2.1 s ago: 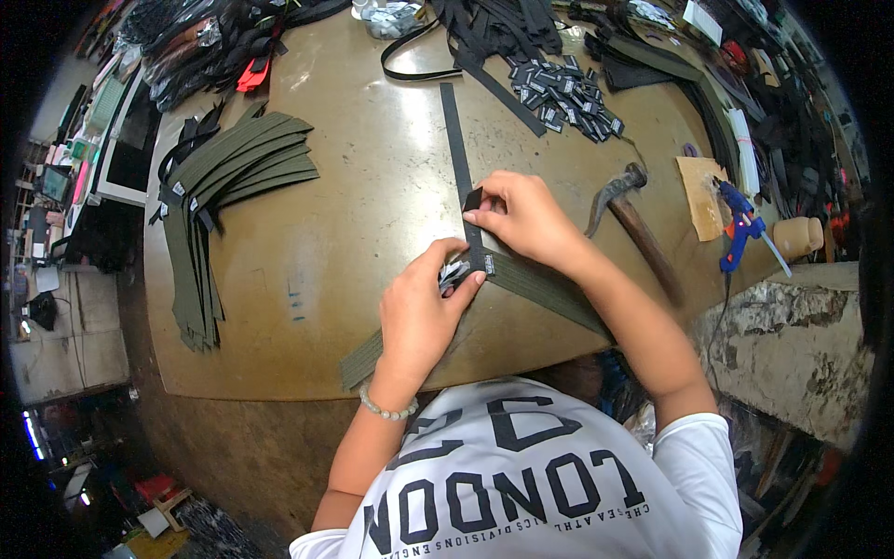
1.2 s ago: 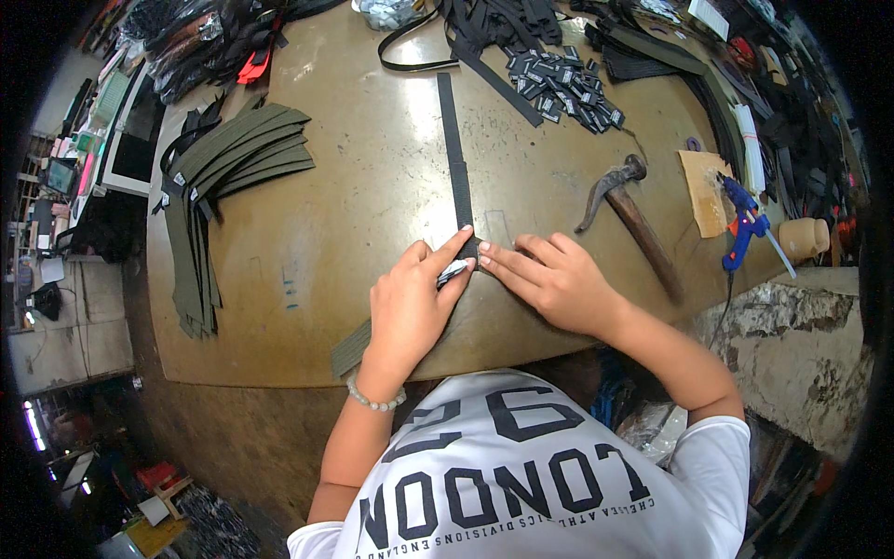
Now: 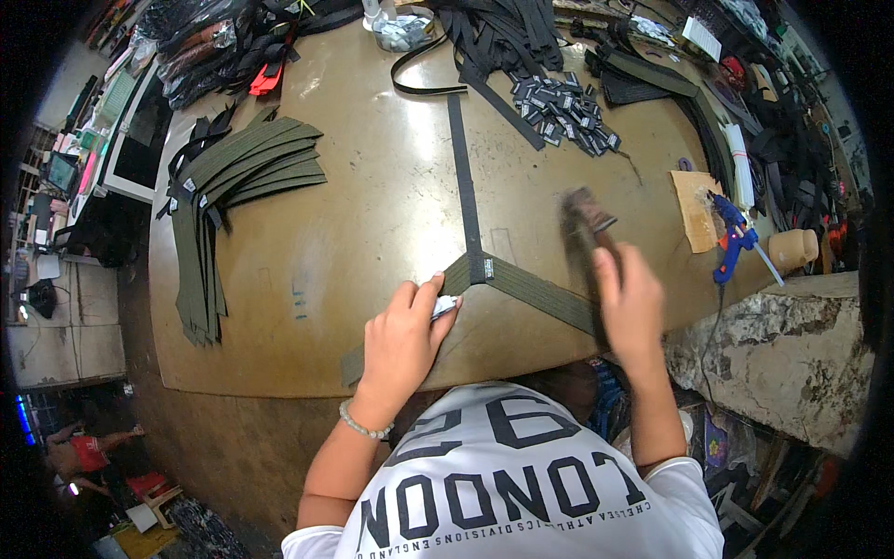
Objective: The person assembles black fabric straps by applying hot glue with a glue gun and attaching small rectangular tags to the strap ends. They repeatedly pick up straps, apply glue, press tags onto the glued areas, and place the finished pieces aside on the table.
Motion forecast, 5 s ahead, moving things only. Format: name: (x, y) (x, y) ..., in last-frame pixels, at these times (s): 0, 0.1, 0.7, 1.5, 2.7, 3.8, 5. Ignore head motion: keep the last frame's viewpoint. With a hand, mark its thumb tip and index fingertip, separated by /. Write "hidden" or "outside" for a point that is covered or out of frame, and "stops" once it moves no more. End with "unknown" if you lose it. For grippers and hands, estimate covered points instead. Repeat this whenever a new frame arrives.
hammer with wooden handle: (601, 245) (642, 220) (659, 224) stops
blue hot glue gun: (735, 233) (735, 233) (735, 233) (735, 233) (733, 216) (555, 310) (732, 237)
bunch of white labels: (444, 305) (459, 300) (434, 276) (452, 273) (448, 307) (456, 302) (427, 299)
olive V-shaped fabric piece: (496, 273) (499, 266) (492, 282) (574, 298) (484, 268) (488, 261) (486, 253)
black fabric strap: (467, 196) (466, 196) (476, 205) (481, 281) (481, 238) stops
left hand: (451, 312)/(437, 280) (460, 309)/(451, 283) (452, 280)/(437, 260) (452, 279)/(447, 256) (449, 312)/(450, 284) (452, 311)/(458, 274) (444, 279)/(430, 241)
right hand: (599, 260)/(611, 252) (645, 239)/(655, 226) (477, 256)/(480, 274) (491, 290)/(477, 266) (715, 217)/(732, 213) (561, 324)/(570, 276) (464, 304)/(457, 309)

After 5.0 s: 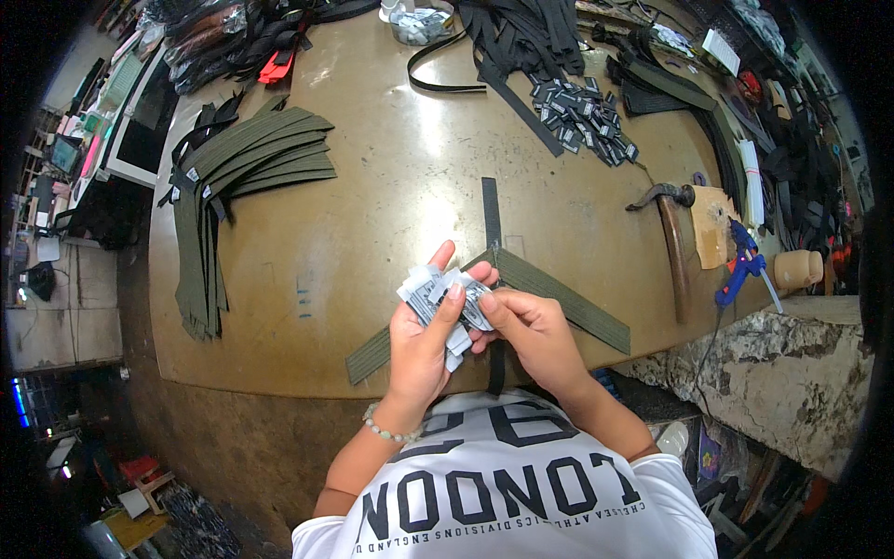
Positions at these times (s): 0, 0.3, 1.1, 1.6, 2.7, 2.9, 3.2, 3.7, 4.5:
bunch of white labels: (437, 305) (440, 303) (443, 321) (457, 324) (457, 305) (464, 281) (461, 275) (463, 271) (469, 278)
single white label: (478, 302) (526, 254) (495, 297) (496, 299) (494, 293) (489, 269) stops
black fabric strap: (493, 238) (493, 238) (493, 238) (493, 238) (493, 238) (493, 238) (493, 238) (493, 238) (499, 299)
left hand: (457, 286)/(442, 244) (457, 285)/(444, 246) (480, 313)/(476, 304) (492, 317)/(485, 304) (484, 301)/(474, 295) (482, 276)/(463, 272) (479, 273)/(458, 269) (479, 271)/(460, 261) (481, 275)/(468, 266)
right hand: (475, 312)/(467, 315) (540, 268)/(528, 266) (516, 313)/(507, 273) (505, 303)/(496, 300) (503, 292)/(502, 292) (495, 267)/(506, 266) (495, 267)/(508, 265) (525, 305)/(545, 304) (515, 347)/(508, 332)

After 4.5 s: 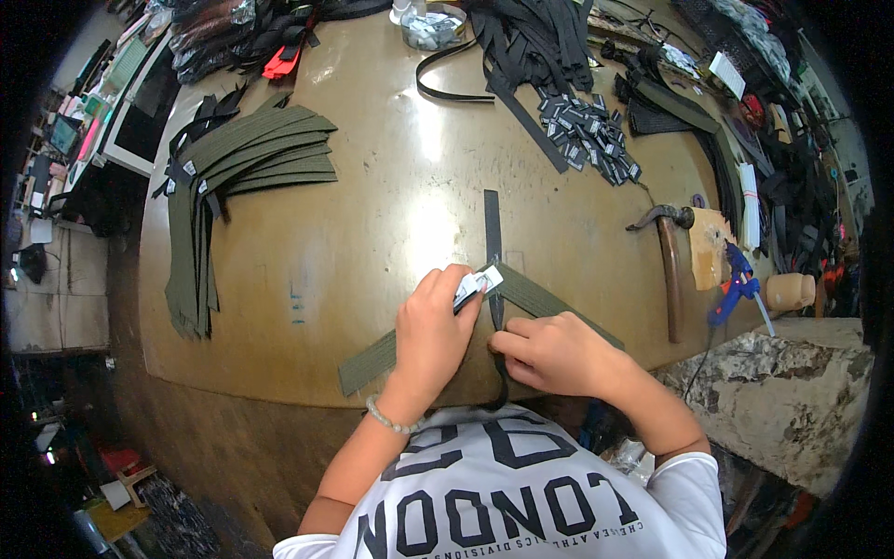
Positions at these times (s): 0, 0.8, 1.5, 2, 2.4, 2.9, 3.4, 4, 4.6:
hammer with wooden handle: (669, 260) (669, 260) (671, 255) (526, 291) (679, 251) (679, 265) stops
bunch of white labels: (467, 291) (470, 289) (462, 292) (454, 309) (161, 216) (249, 244) (426, 311) (399, 313) (451, 344)
olive V-shaped fabric piece: (513, 284) (509, 283) (514, 287) (472, 288) (223, 143) (201, 169) stops
black fabric strap: (497, 314) (509, 254) (492, 222) (490, 211) (213, 93) (161, 159) (161, 159) (161, 159) hidden
black fabric strap: (419, 75) (419, 75) (419, 75) (419, 75) (419, 75) (438, 83) (470, 199) (444, 131) (507, 262)
black fabric strap: (532, 129) (532, 129) (532, 129) (532, 129) (532, 129) (532, 129) (457, 145) (503, 35) (547, 116)
left hand: (479, 288)/(466, 279) (482, 289)/(470, 276) (461, 304)/(466, 260) (459, 315)/(453, 290) (181, 195)/(184, 189) (268, 225)/(276, 228) (463, 306)/(450, 321) (432, 296)/(422, 305) (479, 342)/(465, 341)
right hand: (509, 362)/(503, 346) (517, 249)/(500, 245) (665, 255)/(670, 263) (525, 302)/(540, 311) (672, 251)/(687, 240) (442, 130)/(454, 127) (448, 201)/(431, 226) outside (486, 284)/(459, 296)

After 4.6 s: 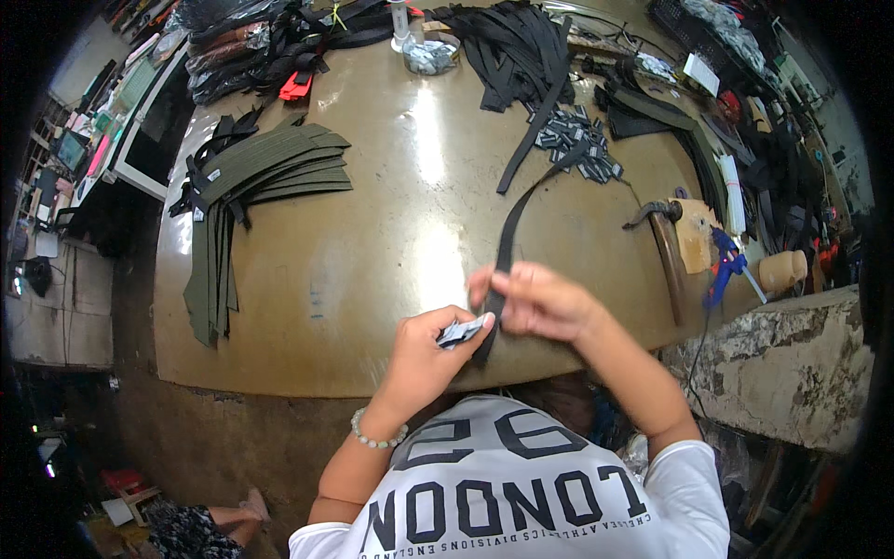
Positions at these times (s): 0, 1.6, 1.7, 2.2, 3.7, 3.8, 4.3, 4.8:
blue hot glue gun: (726, 260) (562, 274) (555, 273) (541, 247) (713, 255) stops
bunch of white labels: (460, 331) (482, 402) (482, 402) (483, 404) (472, 405) (474, 407) (477, 399) (478, 386)
black fabric strap: (506, 245) (477, 244) (477, 244) (477, 243) (469, 244) (465, 238) (472, 237) (478, 262)
olive V-shaped fabric piece: (687, 123) (687, 123) (687, 123) (687, 123) (695, 137) (693, 137) (703, 90) (481, 230)
left hand: (486, 327)/(473, 329) (493, 392)/(498, 373) (493, 393)/(498, 373) (491, 396)/(498, 374) (481, 406)/(490, 377) (482, 407)/(492, 379) (489, 395)/(494, 373) (495, 387)/(494, 366)
right hand: (489, 273)/(465, 288) (579, 286)/(592, 241) (563, 288)/(575, 242) (538, 262)/(544, 218) (693, 144)/(703, 148) (692, 146)/(703, 148) (703, 97)/(709, 94) (497, 233)/(496, 208)

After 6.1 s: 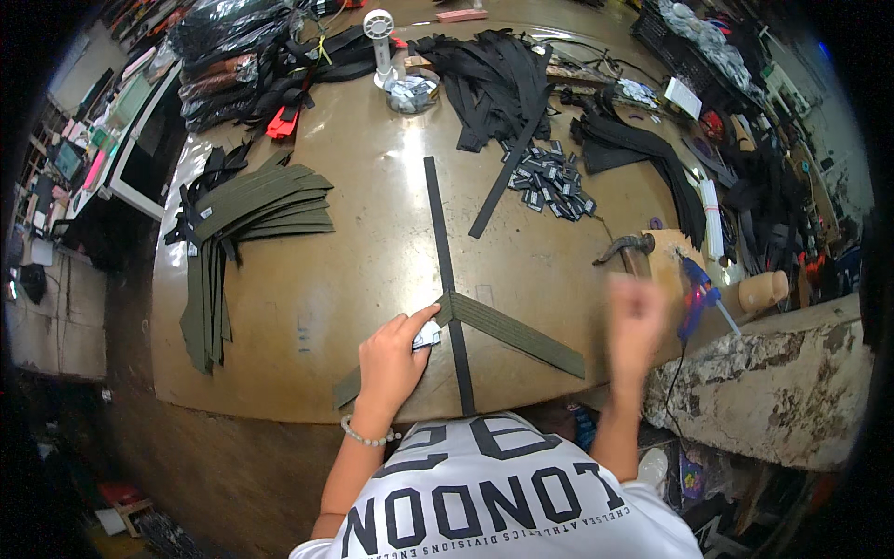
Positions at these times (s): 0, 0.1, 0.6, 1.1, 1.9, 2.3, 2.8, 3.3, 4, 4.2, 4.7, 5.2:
blue hot glue gun: (698, 293) (700, 288) (524, 277) (505, 285) (699, 275) (698, 287) stops
bunch of white labels: (427, 334) (428, 335) (433, 334) (432, 335) (429, 333) (428, 334) (431, 332) (433, 315) (424, 307) (425, 310) (438, 314) (443, 314)
small black tag: hidden hidden hidden hidden hidden (546, 195) (562, 241) (474, 311) (448, 299) hidden hidden hidden
left hand: (422, 341)/(435, 311) (425, 341)/(435, 310) (429, 341)/(438, 308) (428, 342)/(438, 308) (428, 335)/(433, 308) (427, 338)/(435, 309) (432, 336)/(437, 305) (468, 311)/(463, 311) (445, 312)/(424, 309) (446, 311)/(424, 309) (450, 315)/(441, 303) (449, 319)/(445, 305)
right hand: (612, 295)/(623, 303) (686, 301)/(695, 325) (517, 298)/(538, 261) (493, 306)/(515, 271) (669, 282)/(670, 296) (545, 197)/(549, 194) (560, 236)/(565, 239) (485, 320)/(478, 306) (514, 316)/(512, 293) (478, 403)/(466, 385) (465, 414)/(460, 389) (489, 362)/(459, 350)

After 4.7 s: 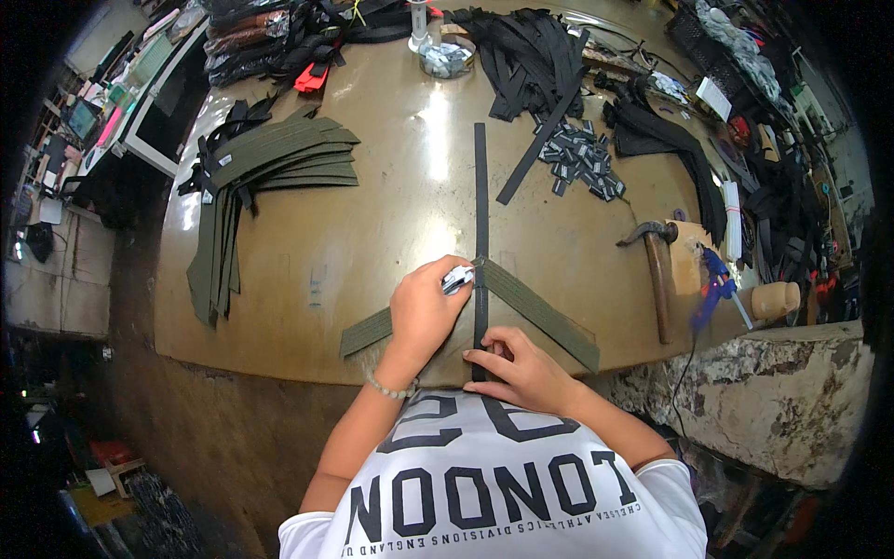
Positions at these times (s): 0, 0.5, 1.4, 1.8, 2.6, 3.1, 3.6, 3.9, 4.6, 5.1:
hammer with wooden handle: (658, 273) (658, 273) (658, 273) (658, 273) (658, 273) (660, 260) (542, 279) (563, 289) (645, 271) (645, 271)
bunch of white labels: (457, 279) (463, 280) (460, 281) (465, 283) (457, 289) (441, 293) (447, 297) (451, 298) (445, 310) (451, 286)
black fabric strap: (482, 249) (484, 247) (485, 232) (484, 223) (483, 229) (486, 227) (486, 218) (484, 223) (473, 203) (494, 226)
olive V-shaped fabric piece: (492, 274) (495, 274) (508, 294) (508, 294) (495, 271) (498, 277) (498, 275) (498, 274) (455, 258) hidden
left hand: (469, 281)/(462, 268) (468, 286)/(466, 270) (466, 288)/(465, 269) (480, 283)/(469, 262) (462, 298)/(468, 269) (448, 299)/(451, 273) (447, 304)/(450, 278) (458, 308)/(451, 279) (459, 295)/(453, 281) (462, 289)/(453, 280)
right hand: (475, 386)/(473, 359) (505, 333)/(477, 316) (486, 257)/(484, 252) (482, 252)/(484, 246) (507, 314)/(483, 282) (654, 261)/(673, 265) (524, 299)/(540, 292) (566, 299)/(580, 286) (459, 254)/(459, 262) (488, 282)/(463, 246)

